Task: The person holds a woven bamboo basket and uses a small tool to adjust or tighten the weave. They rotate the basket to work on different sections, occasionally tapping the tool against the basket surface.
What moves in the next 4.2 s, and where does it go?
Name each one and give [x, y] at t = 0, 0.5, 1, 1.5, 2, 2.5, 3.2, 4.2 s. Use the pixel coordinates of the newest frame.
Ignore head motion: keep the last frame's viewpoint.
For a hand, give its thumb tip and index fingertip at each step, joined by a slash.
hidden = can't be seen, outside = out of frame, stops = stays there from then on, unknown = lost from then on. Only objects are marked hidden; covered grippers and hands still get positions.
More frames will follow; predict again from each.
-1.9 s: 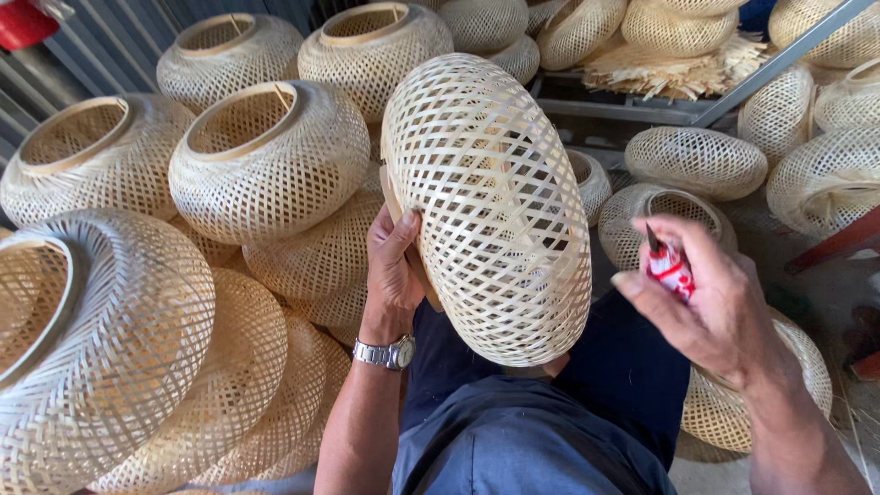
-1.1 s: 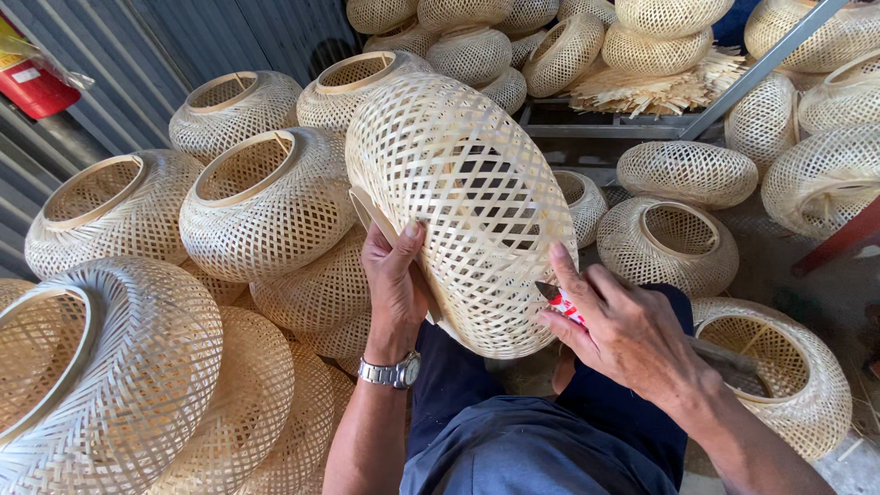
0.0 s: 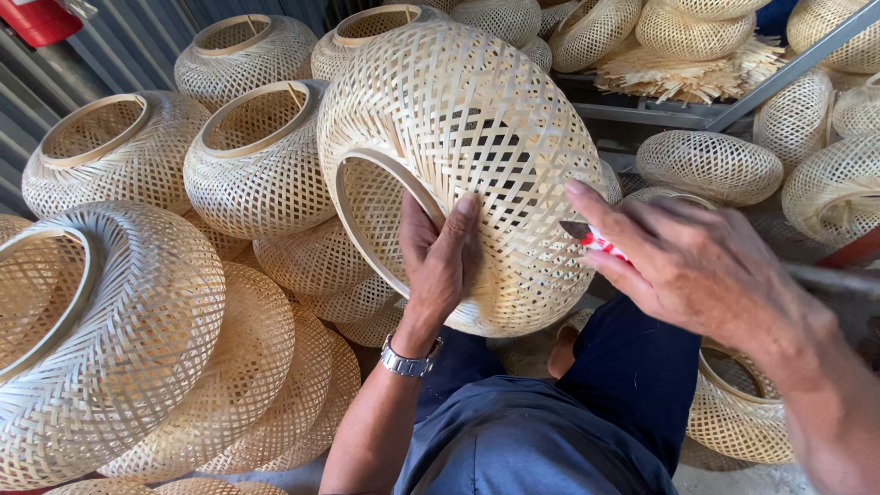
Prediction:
round woven bamboo basket: [462, 179] [475, 188] [477, 206] [473, 198] [488, 216] [486, 205] [478, 201] [464, 206]
knife with red and white wrap: [600, 243] [605, 214] [637, 199] [612, 228] [591, 253] [625, 226] [592, 254] [575, 264]
left hand: [464, 200]/[445, 167] [470, 203]/[460, 165] [468, 200]/[461, 167] [479, 199]/[468, 171] [483, 203]/[477, 174] [475, 207]/[463, 172] [487, 214]/[471, 182] [494, 226]/[473, 180]
right hand: [594, 267]/[565, 184] [584, 255]/[523, 195] [605, 249]/[557, 193] [587, 262]/[530, 212] [591, 270]/[531, 245] [617, 246]/[596, 184] [591, 263]/[535, 241] [581, 285]/[533, 224]

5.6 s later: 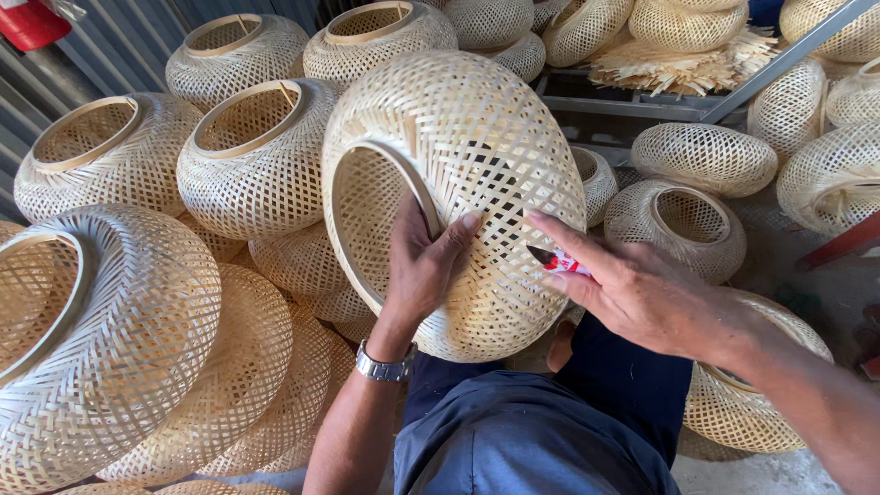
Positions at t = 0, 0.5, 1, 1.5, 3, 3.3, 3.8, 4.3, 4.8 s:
round woven bamboo basket: [455, 205] [441, 211] [448, 203] [438, 203] [456, 196] [436, 190] [440, 206] [473, 208] [475, 202]
knife with red and white wrap: [568, 264] [576, 253] [588, 255] [567, 270] [576, 259] [576, 251] [584, 246] [609, 244] [583, 260]
left hand: [474, 216]/[457, 186] [464, 227]/[445, 205] [473, 227]/[453, 203] [467, 223]/[446, 204] [470, 224]/[446, 194] [473, 229]/[443, 199] [480, 224]/[459, 204] [476, 216]/[463, 178] [490, 216]/[476, 179]
right hand: [556, 290]/[527, 204] [552, 270]/[524, 224] [576, 269]/[544, 229] [560, 286]/[550, 228] [571, 283]/[568, 204] [563, 272]/[568, 192] [572, 262]/[538, 223] [604, 274]/[567, 193] [582, 282]/[531, 215]

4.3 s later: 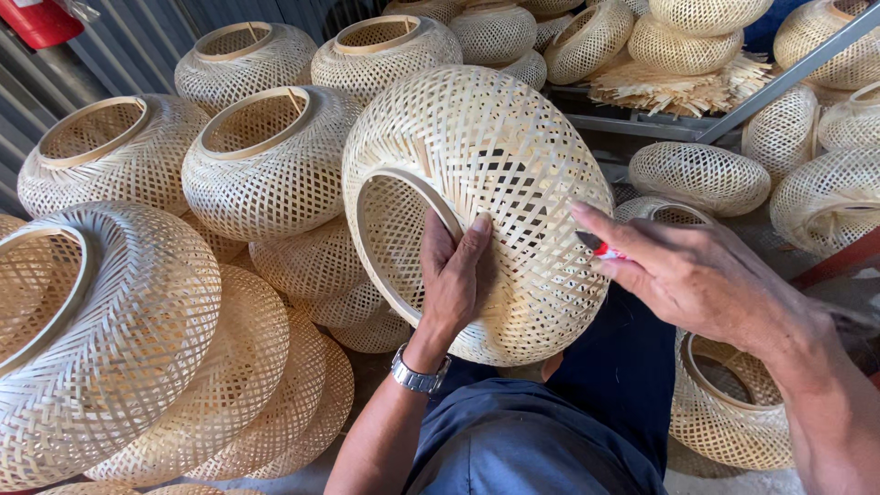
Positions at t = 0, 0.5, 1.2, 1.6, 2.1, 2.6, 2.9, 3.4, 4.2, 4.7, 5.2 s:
round woven bamboo basket: [477, 214] [479, 209] [492, 215] [450, 194] [424, 189] [431, 202] [438, 204] [403, 190] [408, 216] [449, 220] [459, 220]
knife with red and white wrap: [609, 252] [584, 267] [616, 236] [558, 273] [549, 260] [556, 253] [546, 263] [540, 260] [585, 223] [608, 244] [668, 255]
left hand: [480, 222]/[467, 185] [494, 223]/[480, 187] [493, 221]/[485, 186] [494, 229]/[476, 207] [498, 230]/[472, 209] [473, 228]/[440, 200] [476, 234]/[437, 204] [482, 238]/[443, 208] [466, 233]/[438, 208] [437, 257]/[435, 231] [415, 199]/[422, 185]
right hand: [604, 281]/[570, 202] [583, 288]/[534, 222] [606, 256]/[597, 180] [548, 291]/[550, 211] [538, 280]/[548, 197] [551, 268]/[543, 214] [534, 279]/[544, 201] [527, 278]/[535, 197] [579, 221]/[578, 177] [573, 260]/[580, 190] [637, 264]/[633, 205]

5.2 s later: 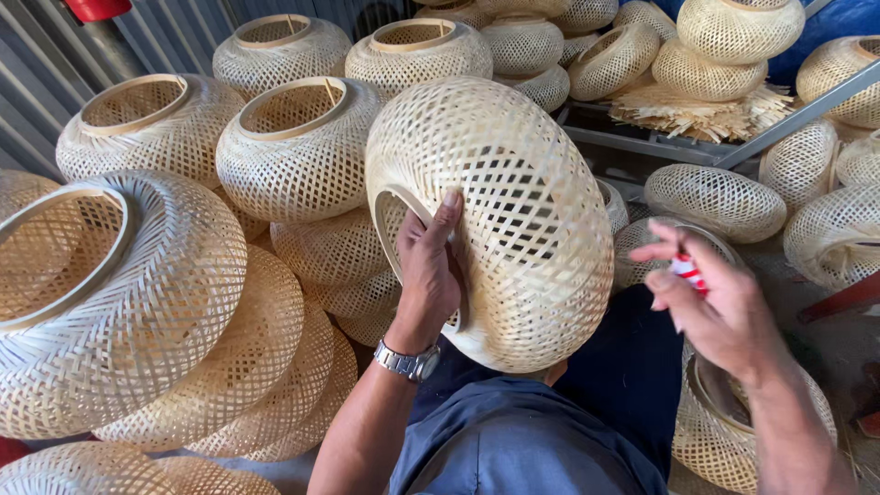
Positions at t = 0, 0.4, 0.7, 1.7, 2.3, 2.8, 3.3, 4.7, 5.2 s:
round woven bamboo basket: [490, 224] [507, 232] [509, 235] [509, 214] [506, 217] [513, 228] [517, 229] [493, 226] [477, 225]
knife with red and white wrap: [689, 275] [618, 267] [600, 266] [616, 284] [640, 271] [626, 270] [610, 276] [611, 286] [585, 327]
left hand: [451, 199]/[456, 188] [480, 202]/[485, 185] [482, 202]/[489, 193] [494, 217]/[488, 190] [492, 226]/[487, 199] [499, 229]/[500, 204] [511, 231]/[507, 206] [498, 264]/[481, 234] [494, 270]/[471, 243]
right hand: [658, 281]/[658, 225] [584, 280]/[572, 237] [575, 281]/[561, 241] [577, 276]/[600, 245] [592, 296]/[601, 243] [581, 304]/[592, 240] [574, 309]/[578, 250] [570, 288]/[577, 253] [551, 334]/[552, 249]

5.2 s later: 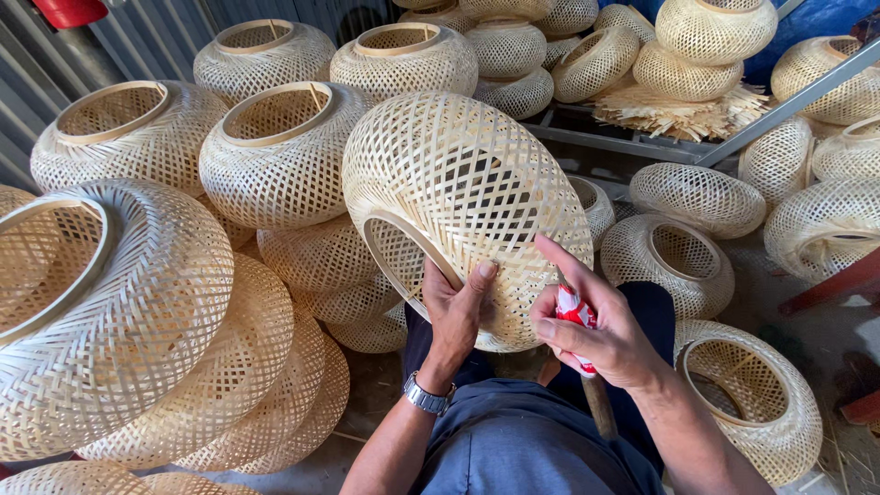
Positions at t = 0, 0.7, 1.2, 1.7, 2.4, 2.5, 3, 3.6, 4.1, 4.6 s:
round woven bamboo basket: [467, 221] [463, 232] [468, 239] [471, 229] [469, 232] [469, 233] [488, 225] [472, 230] [474, 227] [472, 220]
knife with red and white wrap: [577, 322] [609, 291] [588, 286] [581, 298] [553, 294] [553, 295] [598, 271] [567, 271] [581, 282] [602, 295]
left hand: [485, 266]/[462, 240] [473, 287]/[449, 252] [391, 218]/[414, 210] [404, 222]/[426, 210] [406, 232]/[430, 221] [407, 231]/[429, 219] [431, 220]/[452, 213] [442, 230]/[453, 219] [438, 230]/[448, 219] [430, 235]/[440, 222]
right hand: [544, 330]/[543, 244] [566, 296]/[559, 244] [541, 298]/[574, 227] [538, 309]/[548, 263] [518, 302]/[540, 261] [519, 306]/[541, 267] [559, 282]/[562, 245] [529, 279]/[547, 234] [533, 289]/[549, 250] [550, 306]/[554, 261]

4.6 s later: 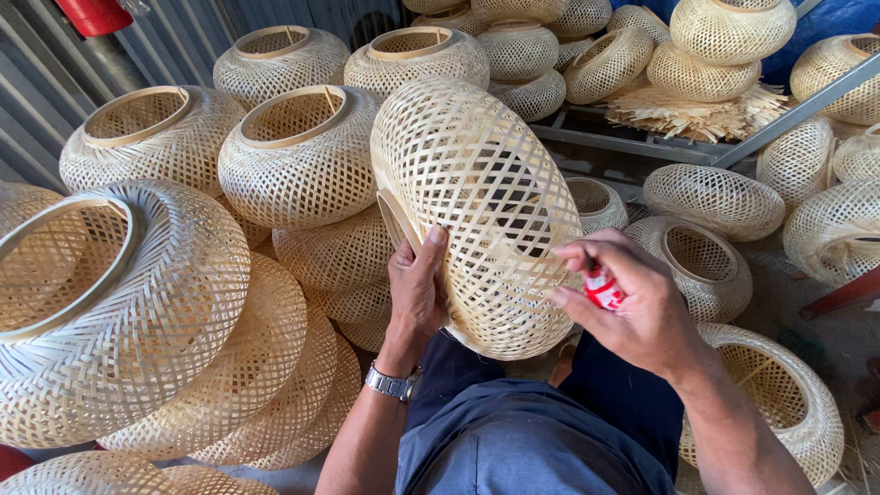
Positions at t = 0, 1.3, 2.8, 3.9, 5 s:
round woven bamboo basket: [477, 217] [477, 226] [495, 238] [474, 215] [457, 198]
knife with red and white wrap: [604, 289] [553, 287] [607, 272] [618, 324] [572, 268]
left hand: [435, 232]/[446, 220] [448, 246]/[456, 232] [408, 206]/[439, 204] [388, 207]/[413, 202] [403, 226]/[422, 216]
right hand: [553, 300]/[557, 256] [514, 297]/[523, 255] [554, 281]/[574, 221] [608, 277]/[590, 261] [564, 280]/[574, 231]

